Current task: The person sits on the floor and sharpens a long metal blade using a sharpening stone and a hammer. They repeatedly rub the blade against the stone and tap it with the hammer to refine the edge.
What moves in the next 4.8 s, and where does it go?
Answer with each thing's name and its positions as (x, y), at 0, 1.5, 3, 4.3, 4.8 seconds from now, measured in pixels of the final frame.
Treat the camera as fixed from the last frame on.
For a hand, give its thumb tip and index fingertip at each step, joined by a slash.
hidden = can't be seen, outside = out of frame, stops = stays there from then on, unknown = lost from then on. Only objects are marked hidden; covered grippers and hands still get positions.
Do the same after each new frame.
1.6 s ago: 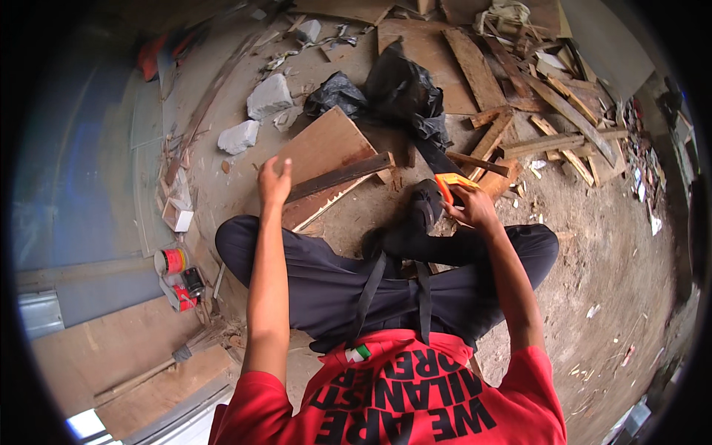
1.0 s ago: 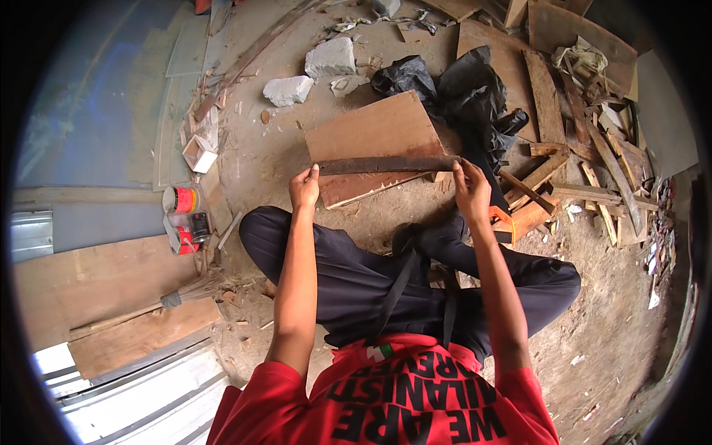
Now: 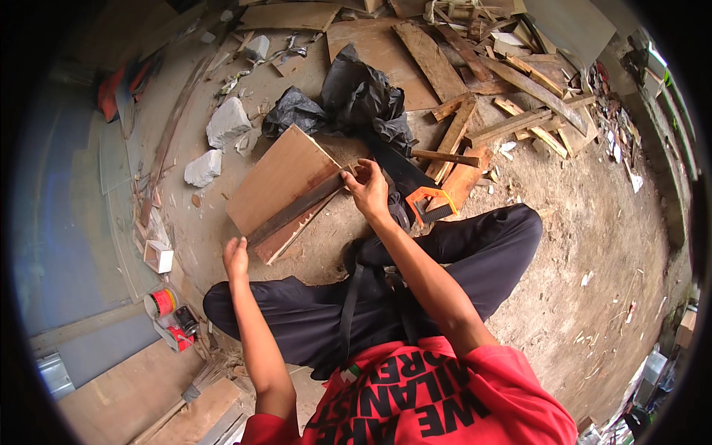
hand saw with orange handle: (405, 178) (402, 188) (405, 230) (362, 174) (352, 160)
long dark wooden strip: (297, 208) (300, 209) (308, 215) stops
left hand: (242, 234)/(237, 234) (356, 184)/(338, 168) (351, 193)/(342, 178) stops
right hand: (343, 173)/(360, 162) (409, 209)/(420, 214) (410, 262)/(418, 273) (369, 205)/(382, 217) (364, 195)/(377, 204)

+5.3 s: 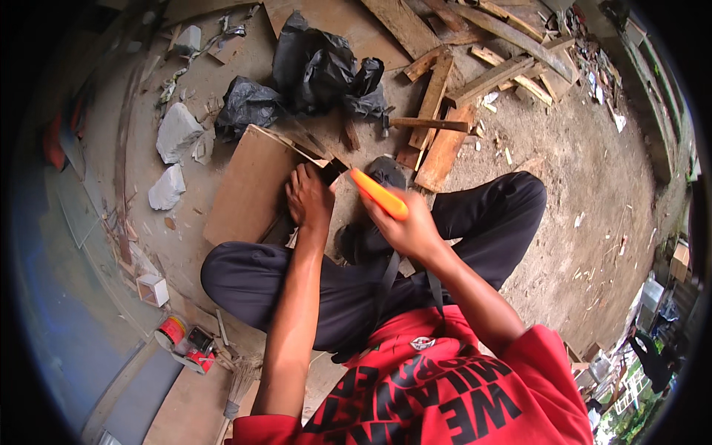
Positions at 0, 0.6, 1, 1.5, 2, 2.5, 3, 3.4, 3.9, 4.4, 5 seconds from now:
hand saw with orange handle: (348, 169) (331, 164) (401, 237) (404, 242) (380, 217) (358, 192) (337, 174) (336, 169) (368, 232) (394, 178) (398, 145)
right hand: (372, 209)/(380, 209) (361, 209)/(374, 212) (425, 276)/(439, 283) (426, 281)/(437, 285) (403, 255)/(418, 262) (376, 231)/(389, 237) (357, 209)/(373, 215) (360, 203)/(375, 210) (393, 267)/(403, 266) (412, 223)/(421, 217) (431, 178)/(428, 164)

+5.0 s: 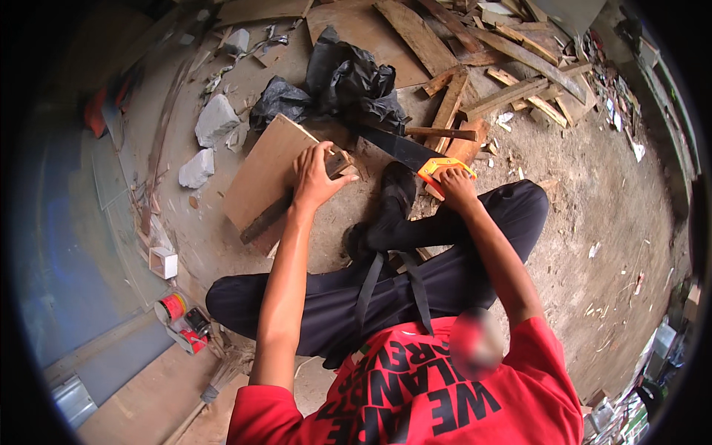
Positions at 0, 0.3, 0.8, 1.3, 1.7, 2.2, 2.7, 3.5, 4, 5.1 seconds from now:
hand saw with orange handle: (409, 154) (402, 163) (402, 163) (402, 163) (402, 163) (402, 163) (408, 159) (383, 181) (389, 188) (376, 188)
long dark wooden strip: (287, 202) (295, 198) (295, 196) (294, 196) (293, 196) (303, 189) (281, 202) (284, 200) (279, 202) (291, 201)
left hand: (345, 170)/(324, 149) (234, 229)/(230, 227) (240, 239)/(249, 235) (245, 235)/(249, 234) (245, 235)/(249, 236) (258, 213)/(252, 209) (345, 179)/(324, 143) (337, 175)/(325, 149) (337, 180)/(316, 149) (347, 169)/(321, 156)
right hand: (440, 188)/(439, 174) (396, 179)/(394, 173) (349, 157)/(353, 151) (349, 156)/(353, 151) (349, 155)/(354, 150) (383, 147)/(385, 151) (422, 192)/(430, 182) (382, 221)/(391, 205) (390, 219)/(396, 207) (384, 221)/(390, 210)

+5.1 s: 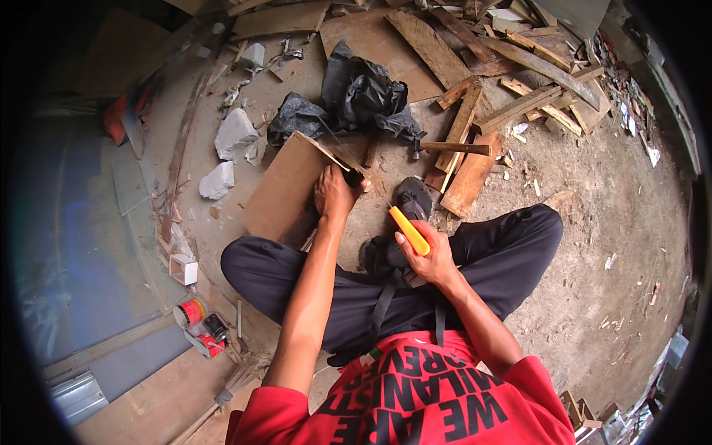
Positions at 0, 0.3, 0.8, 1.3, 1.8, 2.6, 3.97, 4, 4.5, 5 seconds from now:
hand saw with orange handle: (389, 206) (384, 201) (411, 231) (377, 200) (412, 184) (397, 215) (363, 177) (368, 185) (395, 201) (406, 224)
long dark wooden strip: (310, 214) (313, 217) (320, 224) (321, 224) (314, 222) (314, 221) (318, 222) (317, 223) (316, 216) (315, 213)
right hand: (398, 237)/(405, 227) (399, 239)/(407, 228) (427, 269)/(435, 259) (390, 239)/(398, 231) (440, 211)/(434, 227) (411, 252)/(422, 261) (379, 206)/(388, 216) (387, 220)/(395, 228) (424, 246)/(426, 240) (426, 268)/(438, 274)

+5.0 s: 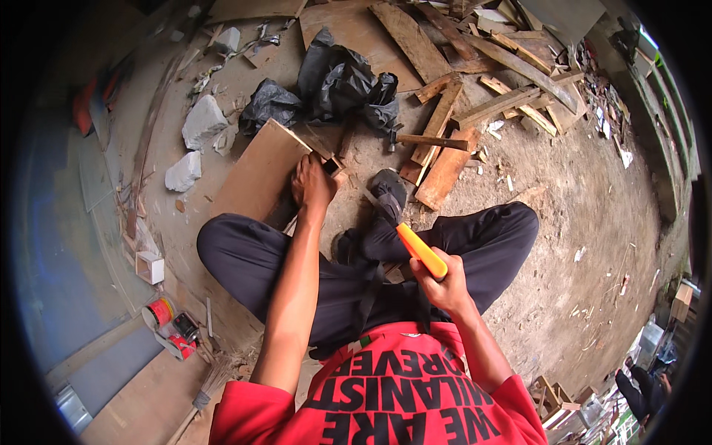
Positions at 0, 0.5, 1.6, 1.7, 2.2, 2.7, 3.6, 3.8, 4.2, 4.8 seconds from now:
hand saw with orange handle: (392, 218) (387, 218) (380, 208) (394, 221) (388, 217) (376, 204) (330, 163) (364, 213) (338, 163) (360, 191)
left hand: (340, 174)/(321, 160) (316, 155)/(317, 164) (320, 158)/(321, 170) (321, 157)/(322, 168) (321, 160)/(320, 169) (318, 156)/(318, 168) (316, 166)/(311, 174) (310, 160)/(309, 171) (311, 160)/(309, 171) (313, 154)/(314, 165)
right hand: (411, 261)/(422, 268) (415, 270)/(422, 270) (403, 254)/(403, 256) (422, 266)/(422, 270) (414, 258)/(412, 261) (399, 246)/(401, 250) (353, 220)/(353, 212) (389, 279)/(385, 266) (354, 215)/(354, 209) (377, 242)/(380, 243)

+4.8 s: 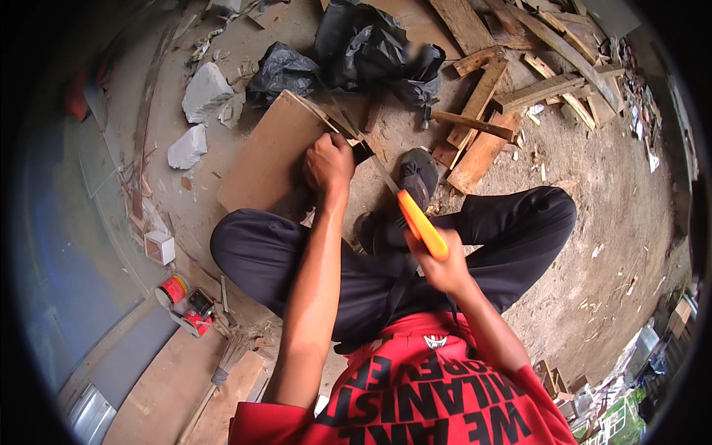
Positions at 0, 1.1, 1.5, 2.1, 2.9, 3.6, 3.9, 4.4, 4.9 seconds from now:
hand saw with orange handle: (393, 187) (396, 144) (440, 184) (445, 205) (411, 225) (411, 224) (365, 147) (363, 156) (397, 198)
long dark wooden strip: (305, 195) (298, 191) (296, 189) (296, 183) (295, 178) (302, 186) (298, 184) (303, 188) (305, 191)
left hand: (334, 136)/(335, 148) (332, 131)/(331, 140) (331, 126)/(329, 135) (346, 159)/(337, 138) (351, 157)/(330, 135) (352, 160)/(331, 143) (354, 157)/(326, 138) (350, 156)/(333, 142) (358, 161)/(335, 145)
right hand: (411, 247)/(414, 248) (428, 182)/(434, 201) (441, 232)/(450, 233) (448, 261)/(454, 252) (423, 279)/(438, 273) (418, 270)/(435, 273) (383, 196)/(400, 203) (378, 209)/(394, 210) (409, 241)/(421, 245)

